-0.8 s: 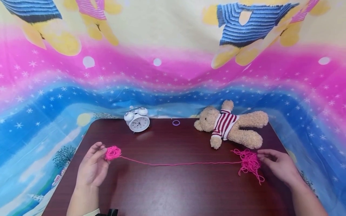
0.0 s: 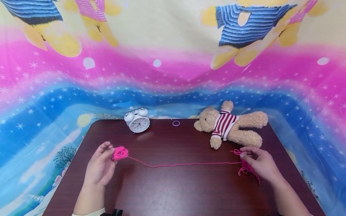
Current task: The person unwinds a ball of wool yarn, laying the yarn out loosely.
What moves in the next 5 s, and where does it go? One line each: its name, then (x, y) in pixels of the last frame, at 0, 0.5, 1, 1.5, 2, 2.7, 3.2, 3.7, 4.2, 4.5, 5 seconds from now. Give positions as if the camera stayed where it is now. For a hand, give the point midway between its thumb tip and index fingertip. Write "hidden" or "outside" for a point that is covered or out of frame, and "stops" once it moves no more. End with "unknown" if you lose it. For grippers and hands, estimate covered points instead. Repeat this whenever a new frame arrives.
pink wool yarn ball: (120, 153) (126, 153) (133, 151) (140, 150) (146, 149) (155, 151) (153, 151) (150, 149) (147, 150) (144, 150) (141, 147)
left hand: (110, 145) (117, 145) (124, 144) (130, 142) (137, 141) (146, 143) (145, 144) (140, 143) (137, 143) (135, 143) (130, 143)
right hand: (237, 152) (221, 148) (207, 147) (193, 146) (178, 150) (161, 158) (161, 160) (171, 159) (183, 153) (190, 152) (203, 151)

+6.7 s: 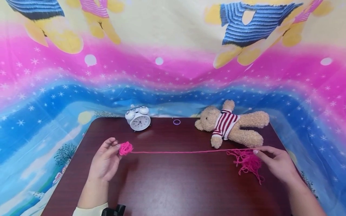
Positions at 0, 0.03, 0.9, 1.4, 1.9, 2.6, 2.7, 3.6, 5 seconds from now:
pink wool yarn ball: (125, 148) (126, 148) (117, 150) (112, 152) (114, 151) (121, 149) (122, 149) (131, 147) (147, 147)
left hand: (116, 142) (116, 142) (106, 144) (102, 145) (104, 144) (112, 143) (113, 143) (122, 140) (139, 139)
right hand: (251, 150) (253, 150) (277, 154) (290, 154) (279, 155) (252, 154) (249, 154) (222, 151) (179, 150)

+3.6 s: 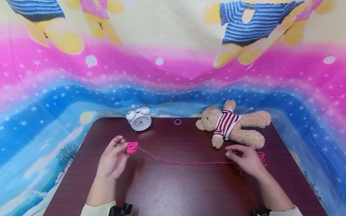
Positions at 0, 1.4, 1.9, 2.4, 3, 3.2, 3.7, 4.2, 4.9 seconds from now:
pink wool yarn ball: (132, 147) (147, 147) (151, 147) (154, 148) (152, 147) (151, 145) (149, 145) (144, 147) (139, 148)
left hand: (123, 140) (139, 139) (143, 139) (146, 140) (143, 139) (142, 139) (137, 139) (134, 140) (128, 141)
right hand: (223, 151) (179, 150) (165, 153) (159, 152) (167, 153) (171, 153) (182, 151) (195, 149) (212, 149)

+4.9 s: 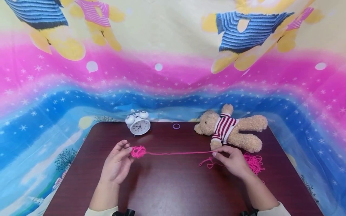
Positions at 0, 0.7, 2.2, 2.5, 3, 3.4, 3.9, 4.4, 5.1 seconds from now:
pink wool yarn ball: (138, 152) (133, 152) (116, 154) (112, 153) (116, 153) (120, 152) (124, 151) (130, 150) (136, 150)
left hand: (127, 145) (121, 146) (102, 150) (98, 150) (103, 149) (107, 147) (112, 146) (117, 145) (125, 144)
right hand: (210, 153) (229, 154) (271, 161) (273, 162) (255, 162) (247, 161) (233, 158) (214, 155) (188, 153)

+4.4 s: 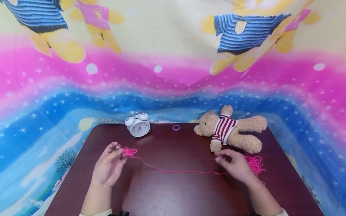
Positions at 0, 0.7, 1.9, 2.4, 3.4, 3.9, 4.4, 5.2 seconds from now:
pink wool yarn ball: (129, 152) (136, 152) (152, 149) (153, 149) (148, 151) (143, 150) (138, 152) (132, 153)
left hand: (117, 147) (124, 145) (141, 142) (141, 142) (134, 143) (130, 145) (125, 146) (119, 147)
right hand: (213, 156) (188, 154) (155, 158) (157, 158) (176, 156) (189, 154) (202, 155) (226, 158)

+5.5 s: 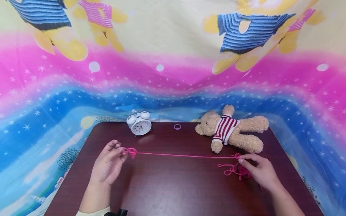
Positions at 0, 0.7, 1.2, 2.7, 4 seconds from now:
pink wool yarn ball: (130, 152) (129, 155) (126, 155) (125, 159) (136, 150)
left hand: (117, 145) (108, 148) (97, 150) (107, 149) (124, 140)
right hand: (236, 158) (260, 162) (273, 165) (246, 163) (197, 157)

